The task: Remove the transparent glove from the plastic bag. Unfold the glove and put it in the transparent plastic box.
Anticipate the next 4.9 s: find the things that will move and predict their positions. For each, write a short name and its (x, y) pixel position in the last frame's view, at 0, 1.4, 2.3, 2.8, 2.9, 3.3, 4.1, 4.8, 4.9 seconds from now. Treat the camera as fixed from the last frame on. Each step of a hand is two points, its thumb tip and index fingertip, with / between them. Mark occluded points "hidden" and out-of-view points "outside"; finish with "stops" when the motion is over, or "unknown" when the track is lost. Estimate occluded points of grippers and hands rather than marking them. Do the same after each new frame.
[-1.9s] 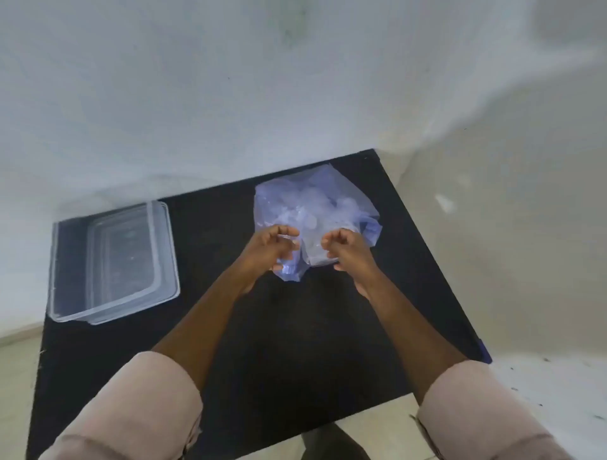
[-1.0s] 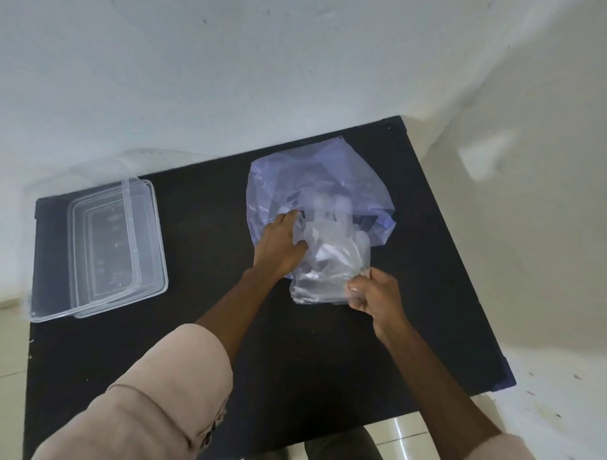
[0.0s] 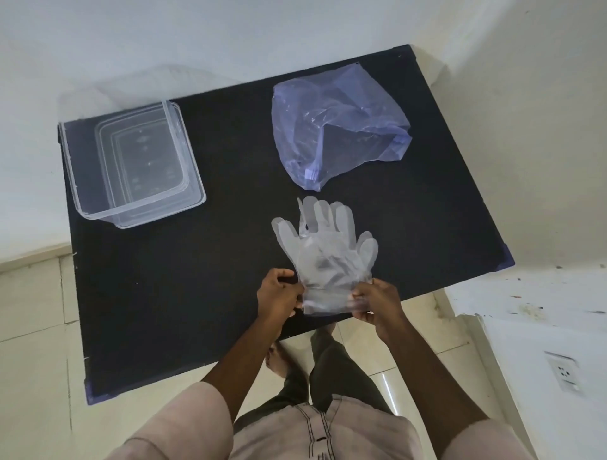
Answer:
transparent plastic glove: (327, 261) (310, 249) (407, 185) (364, 146) (378, 211) (384, 222) (342, 204) (332, 143) (314, 142)
transparent plastic glove: (330, 261) (325, 258) (319, 266) (325, 332) (325, 332) (325, 332) (416, 274) (379, 231) (356, 239)
left hand: (300, 285)/(291, 276) (324, 319)/(311, 291) (320, 323)/(308, 281) (338, 236)/(328, 185) (344, 221)/(341, 167) (349, 199)/(350, 194) (336, 169)/(331, 170) (302, 123)/(298, 126) (283, 129)/(280, 134)
right hand: (352, 290)/(354, 286) (321, 276)/(328, 268) (404, 143)/(410, 146) (362, 190)/(361, 191) (359, 192)/(357, 195) (371, 224)/(376, 194) (395, 210)/(409, 205) (333, 242)/(331, 243) (310, 255)/(309, 255)

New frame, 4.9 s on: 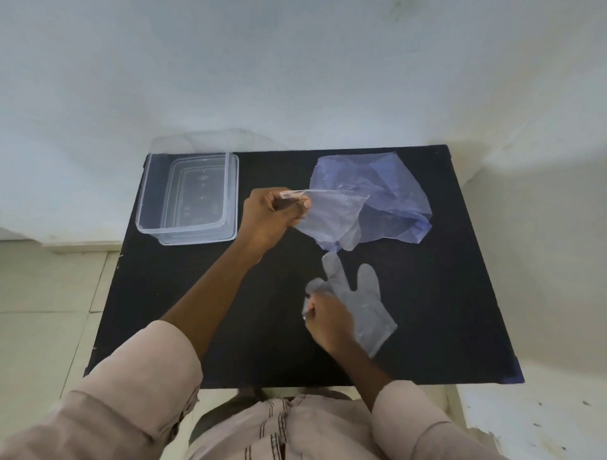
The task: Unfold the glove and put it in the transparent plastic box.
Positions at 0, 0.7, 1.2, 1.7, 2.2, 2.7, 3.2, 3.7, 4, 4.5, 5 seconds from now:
transparent plastic glove: (332, 216) (281, 220) (281, 192) (277, 175) (245, 160) (187, 130) (152, 98) (190, 166) (195, 180) (196, 193) (193, 195)
transparent plastic glove: (358, 308) (283, 330) (261, 325) (265, 320) stops
left hand: (308, 201)/(306, 204) (251, 207)/(252, 209) (256, 178)/(255, 176) (253, 160)/(252, 160) (216, 133)/(228, 144) (142, 83)/(152, 86) (98, 61)/(108, 66) (172, 192)/(176, 192) (183, 209)/(185, 211) (184, 214)/(179, 217) (181, 167)/(190, 165)
right hand: (312, 311)/(311, 311) (232, 354)/(233, 357) (250, 280)/(255, 274) (286, 163)/(297, 146) (254, 132)/(253, 133) (191, 84)/(186, 87) (162, 59)/(159, 68) (206, 181)/(207, 186) (202, 201)/(211, 204) (206, 214)/(211, 212) (205, 165)/(203, 160)

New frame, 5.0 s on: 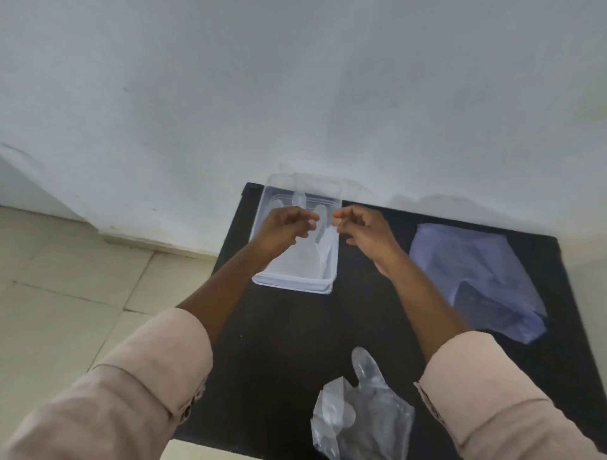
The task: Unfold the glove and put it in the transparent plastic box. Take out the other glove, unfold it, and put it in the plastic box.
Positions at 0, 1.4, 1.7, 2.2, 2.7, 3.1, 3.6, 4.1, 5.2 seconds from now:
transparent plastic glove: (363, 414) (350, 378) (360, 370) (367, 375) (342, 374) (304, 345) (295, 308) (298, 284) (305, 163)
left hand: (313, 221)/(320, 220) outside/(376, 407) (398, 439)/(385, 418) (387, 432)/(380, 423) (333, 389)/(330, 388) (269, 322)/(268, 322) (229, 309)/(235, 305) (259, 249)/(269, 250) (270, 169)/(269, 176)
right hand: (336, 223)/(332, 217) (400, 413)/(401, 421) (418, 402)/(417, 409) (424, 428)/(428, 366) (388, 366)/(381, 380) (341, 316)/(329, 325) (320, 280)/(305, 290) (321, 262)/(311, 273) (320, 176)/(319, 186)

